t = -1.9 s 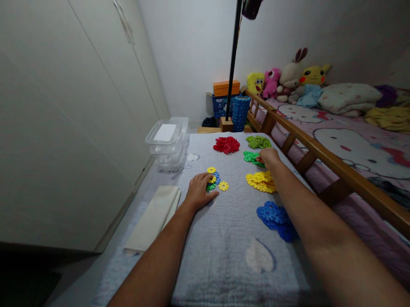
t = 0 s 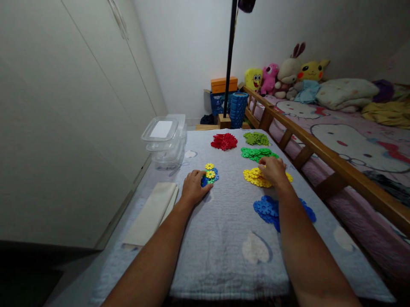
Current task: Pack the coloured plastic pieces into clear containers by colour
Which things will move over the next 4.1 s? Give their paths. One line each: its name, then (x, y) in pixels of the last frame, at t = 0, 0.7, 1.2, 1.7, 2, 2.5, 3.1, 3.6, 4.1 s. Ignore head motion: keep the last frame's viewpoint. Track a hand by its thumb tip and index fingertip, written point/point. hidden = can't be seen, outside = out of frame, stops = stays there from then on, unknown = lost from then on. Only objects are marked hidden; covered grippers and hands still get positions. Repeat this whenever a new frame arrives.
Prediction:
yellow flower-shaped plastic piece: (210, 174) (213, 177) (255, 163) (270, 170) hidden hidden hidden hidden hidden
green flower-shaped plastic piece: hidden hidden (212, 177) (212, 177) (212, 177) (210, 177) (237, 155) (266, 149) hidden
right hand: (259, 166)/(257, 165) (214, 179)/(211, 179) (257, 160)/(254, 159) (274, 167)/(272, 168) (264, 161)/(261, 162) (212, 182)/(207, 176) (240, 153)/(238, 156) (264, 141)/(267, 141) (262, 144)/(260, 145)

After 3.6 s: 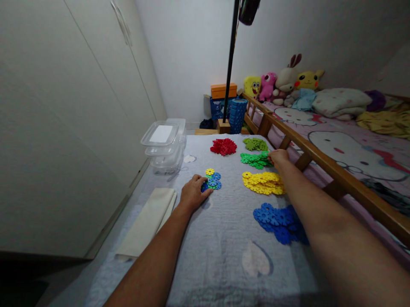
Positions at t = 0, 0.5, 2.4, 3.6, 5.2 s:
yellow flower-shaped plastic piece: (210, 171) (210, 171) (257, 156) (260, 150) (245, 182)
right hand: (263, 147)/(266, 147) (262, 150)/(260, 151) (260, 154)/(259, 153) (262, 152)/(259, 152) (248, 188)/(244, 179)

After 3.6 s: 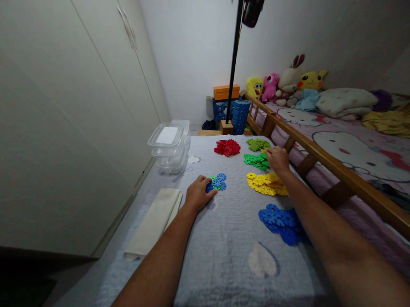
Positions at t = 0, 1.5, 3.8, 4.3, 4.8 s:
yellow flower-shaped plastic piece: (265, 151) (250, 182) hidden hidden hidden
right hand: (266, 153)/(263, 153) (253, 189)/(249, 180) (264, 175)/(260, 177) (262, 174)/(257, 177) (260, 175)/(255, 177)

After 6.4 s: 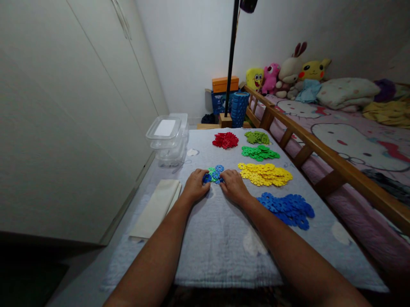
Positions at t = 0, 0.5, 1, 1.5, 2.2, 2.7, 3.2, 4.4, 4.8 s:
blue flower-shaped plastic piece: (218, 180) (219, 181) (242, 169) (270, 162) (267, 196) hidden hidden hidden hidden
right hand: (220, 183)/(217, 177) (220, 185)/(217, 182) (244, 169)/(241, 166) (271, 161)/(271, 161) (272, 196)/(269, 198) (224, 186)/(220, 179) (225, 182)/(222, 183) (251, 186)/(248, 185) (212, 183)/(208, 174)

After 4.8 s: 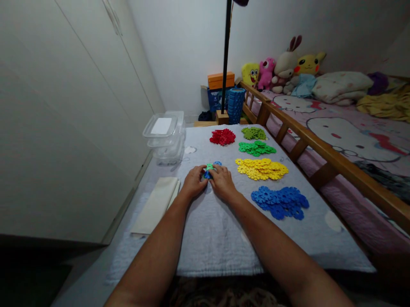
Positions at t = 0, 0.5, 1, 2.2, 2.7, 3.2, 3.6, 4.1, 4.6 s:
blue flower-shaped plastic piece: (208, 175) (212, 174) (233, 174) hidden hidden hidden hidden hidden hidden
blue flower-shaped plastic piece: (217, 164) (217, 164) (217, 164) (217, 164) (216, 165) (226, 167) (261, 188) hidden hidden
left hand: (206, 180)/(208, 168) (206, 180)/(209, 172) (215, 181)/(210, 173) (213, 180)/(210, 172) (212, 180)/(208, 171) (213, 180)/(209, 171) (213, 179)/(209, 171) (213, 179)/(210, 171) (209, 179)/(209, 170)
right hand: (210, 179)/(207, 171) (216, 174)/(212, 173) (236, 172)/(232, 171) (286, 177)/(279, 177) (219, 169)/(214, 166) (229, 164)/(226, 166) (262, 189)/(261, 190) (262, 185)/(258, 184) (217, 180)/(214, 175)

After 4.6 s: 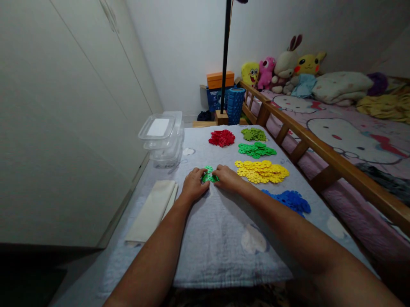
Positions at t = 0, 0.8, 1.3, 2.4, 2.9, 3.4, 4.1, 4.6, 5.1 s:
green flower-shaped plastic piece: (214, 177) (255, 146) hidden hidden hidden hidden hidden hidden hidden
green flower-shaped plastic piece: (207, 177) (207, 177) (207, 177) (222, 161) (256, 145) hidden hidden hidden hidden
green flower-shaped plastic piece: (209, 170) (209, 170) (209, 170) (209, 170) (209, 170) (209, 170) (209, 167) (258, 145) (258, 144)
left hand: (208, 181)/(208, 172) (208, 180)/(209, 174) (208, 180)/(209, 174) (200, 174)/(201, 169) stops
right hand: (216, 183)/(213, 178) (253, 147)/(255, 146) (258, 146)/(256, 145) (225, 159)/(225, 163) (256, 147)/(256, 146) (255, 145)/(251, 145) (212, 166)/(212, 169) (257, 144)/(260, 144) unknown

